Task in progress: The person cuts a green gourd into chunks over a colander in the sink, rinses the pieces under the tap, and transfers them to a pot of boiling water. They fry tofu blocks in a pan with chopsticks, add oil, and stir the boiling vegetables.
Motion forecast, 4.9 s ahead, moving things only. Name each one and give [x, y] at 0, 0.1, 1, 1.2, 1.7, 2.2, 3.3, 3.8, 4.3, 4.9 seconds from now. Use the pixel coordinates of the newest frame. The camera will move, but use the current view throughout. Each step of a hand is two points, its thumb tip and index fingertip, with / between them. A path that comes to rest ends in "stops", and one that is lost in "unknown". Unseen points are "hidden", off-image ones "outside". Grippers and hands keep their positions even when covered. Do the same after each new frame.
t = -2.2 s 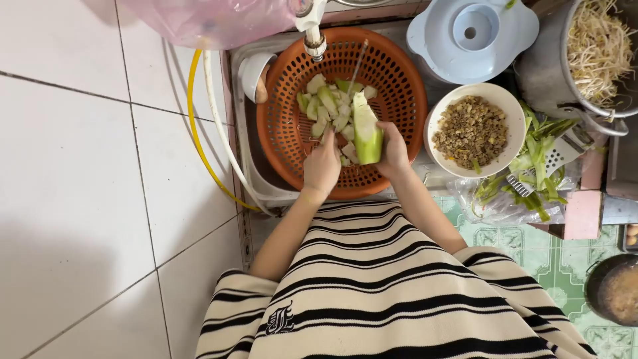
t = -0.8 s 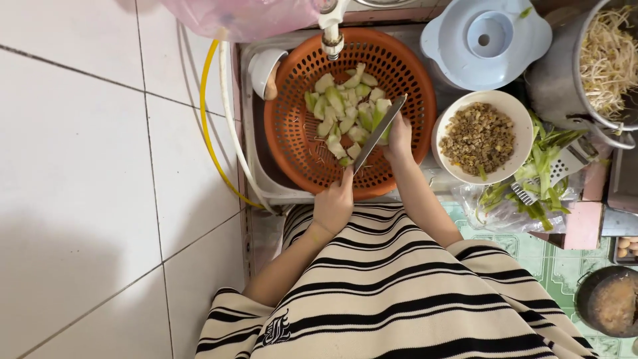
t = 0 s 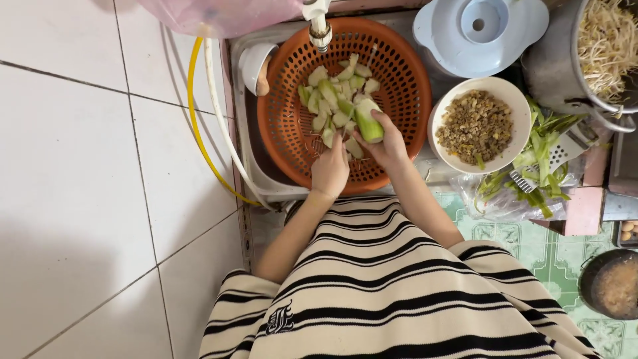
large knife with wooden handle: [351, 113] [359, 106] [347, 100] [362, 113] [359, 139] [347, 97] [343, 102] [372, 131] [363, 133] [365, 113]
peeled green gourd: [368, 120] [367, 120] [363, 122] [372, 113] [376, 108] [368, 123] [367, 124] [376, 111] [375, 106] [367, 118]
left hand: [344, 148]/[339, 132] [346, 154]/[340, 135] [338, 147]/[332, 128] [346, 160]/[340, 141] [339, 187]/[336, 166] [341, 139]/[336, 122] [339, 141]/[334, 129] [351, 175]/[347, 158] [344, 176]/[342, 161] [353, 150]/[344, 134]
right hand: [376, 111]/[367, 112] [376, 110]/[367, 111] [375, 113]/[361, 115] [371, 112]/[374, 111] [384, 109]/[384, 115] [382, 126]/[365, 117] [378, 127]/[363, 121] [384, 111]/[377, 114] [379, 114]/[380, 115] [375, 125]/[373, 125]

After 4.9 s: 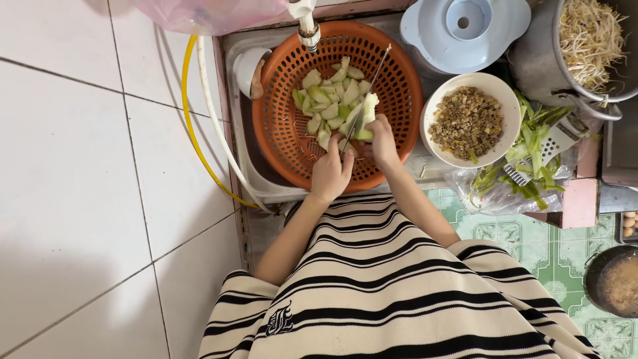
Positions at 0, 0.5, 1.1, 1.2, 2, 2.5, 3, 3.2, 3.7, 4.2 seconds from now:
large knife with wooden handle: [360, 112] [373, 130] [343, 87] [338, 91] [379, 124] [376, 122] [369, 118] [370, 116] [367, 114] [369, 110]
peeled green gourd: [363, 118] [361, 115] [357, 140] [372, 127] [363, 115] [363, 116] [359, 117] [356, 118] [356, 123] [355, 145]
left hand: [350, 149]/[341, 133] [354, 165]/[336, 138] [332, 118]/[330, 105] [327, 114]/[327, 108] [364, 162]/[346, 131] [359, 161]/[350, 134] [354, 156]/[355, 135] [356, 151]/[354, 130] [352, 149]/[355, 129] [352, 145]/[358, 146]
right hand: [370, 124]/[369, 124] [373, 112]/[370, 108] [361, 128]/[358, 125] [380, 117]/[369, 120] [379, 121]/[371, 122] [378, 120]/[370, 121] [364, 130]/[364, 122] [362, 132]/[363, 124] [366, 134]/[365, 126] [362, 146]/[360, 138]

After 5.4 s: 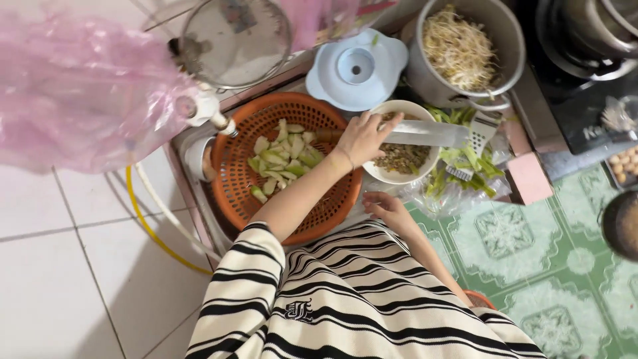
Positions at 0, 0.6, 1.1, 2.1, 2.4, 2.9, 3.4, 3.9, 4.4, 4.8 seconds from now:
large knife with wooden handle: [404, 133] [363, 136] stops
pile of green gourd chunks: [283, 158] [283, 158] [283, 158] [285, 172] [283, 164] [287, 167] [288, 176] [290, 165] [286, 167] [284, 166]
white star-shaped tap handle: [189, 106] [187, 114] [146, 99] stops
left hand: [379, 153]/[398, 112] [208, 116]/[205, 98] [238, 168]/[231, 157] [288, 206]/[270, 179] [281, 195]/[279, 178] [278, 149]/[268, 141] [305, 163]/[301, 141] [288, 175]/[271, 167] [276, 157]/[273, 152] [269, 159]/[261, 149]
right hand: [370, 207]/[364, 196] [249, 152]/[241, 160] [260, 134]/[256, 139] [293, 204]/[303, 164] [300, 197]/[297, 165] [298, 150]/[307, 136] [316, 138]/[320, 140] [294, 163]/[312, 156] [288, 153]/[292, 157] [287, 149]/[294, 139]

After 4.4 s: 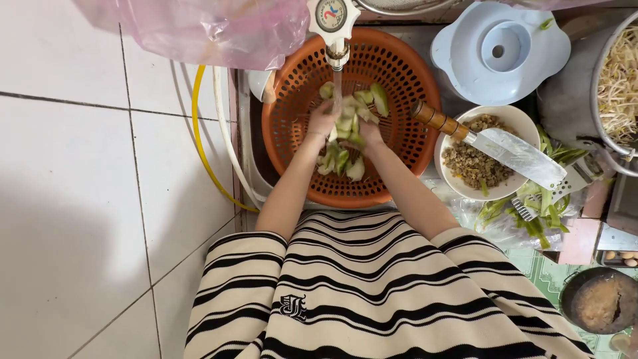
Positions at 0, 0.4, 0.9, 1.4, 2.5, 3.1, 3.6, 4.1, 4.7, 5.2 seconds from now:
pile of green gourd chunks: [348, 126] [348, 125] [348, 116] [345, 111] [351, 100] stops
white star-shaped tap handle: [332, 14] [332, 14] [332, 14] [332, 14] [332, 14] [313, 1] outside stops
left hand: [342, 111]/[338, 103] [336, 111]/[328, 94] [352, 162]/[337, 139] [326, 104]/[331, 95] [338, 51]/[314, 7] [324, 23]/outside [324, 101]/[319, 72] [339, 141]/[343, 103] [442, 164]/[429, 130] [595, 194]/[583, 158]
right hand: [361, 114]/[359, 118] [363, 109]/[372, 100] [352, 145]/[364, 144] [351, 111]/[351, 109] [329, 95]/[320, 93] [381, 133]/[375, 131] [353, 168]/[344, 144] [399, 189]/[396, 158] [609, 255]/[588, 246] outside/[637, 230]

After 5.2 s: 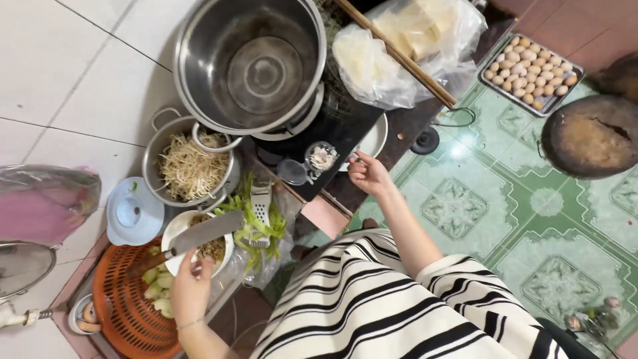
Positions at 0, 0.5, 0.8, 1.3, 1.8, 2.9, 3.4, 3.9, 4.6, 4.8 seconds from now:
gas stove knob: [354, 158] [353, 149] [351, 149] [369, 149] stops
pair of long wooden chopsticks: [396, 54] [396, 54] [396, 54] [396, 54] [396, 54] [396, 54] [418, 8] [415, 3] outside outside
left hand: [209, 261]/[193, 251] [231, 225]/[218, 214] [227, 222]/[219, 212] [192, 258]/[172, 255] [208, 267]/[179, 265] [367, 200]/[374, 199] [468, 16]/outside outside outside outside
right hand: [358, 153]/[355, 162] [350, 149]/[349, 158] [348, 152]/[348, 163] [334, 192]/[339, 190] [324, 221]/[332, 217] [477, 135]/[480, 130] [479, 58]/[471, 83] [511, 8]/[508, 39] outside outside

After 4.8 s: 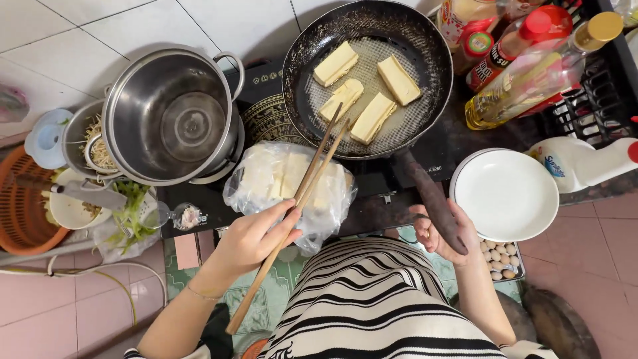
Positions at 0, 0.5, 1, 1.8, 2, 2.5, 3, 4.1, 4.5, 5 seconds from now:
pair of long wooden chopsticks: [291, 219] [312, 217] [321, 216] [387, 203] [399, 201] [376, 194] [398, 190] [409, 179] [404, 172] [412, 167]
left hand: [299, 233]/[296, 211] [327, 220]/[319, 205] [334, 219]/[329, 202] [398, 186]/[388, 172] [410, 198]/[399, 179] [393, 176]/[385, 162] [411, 190]/[402, 172] [413, 178]/[406, 155] [414, 180]/[407, 157] [421, 143]/[409, 130]
right hand: [450, 198]/[414, 209] [457, 204]/[424, 203] [463, 203]/[436, 202] [461, 180]/[439, 183] [458, 177]/[438, 179] [453, 177]/[433, 179] [448, 177]/[429, 178] stops

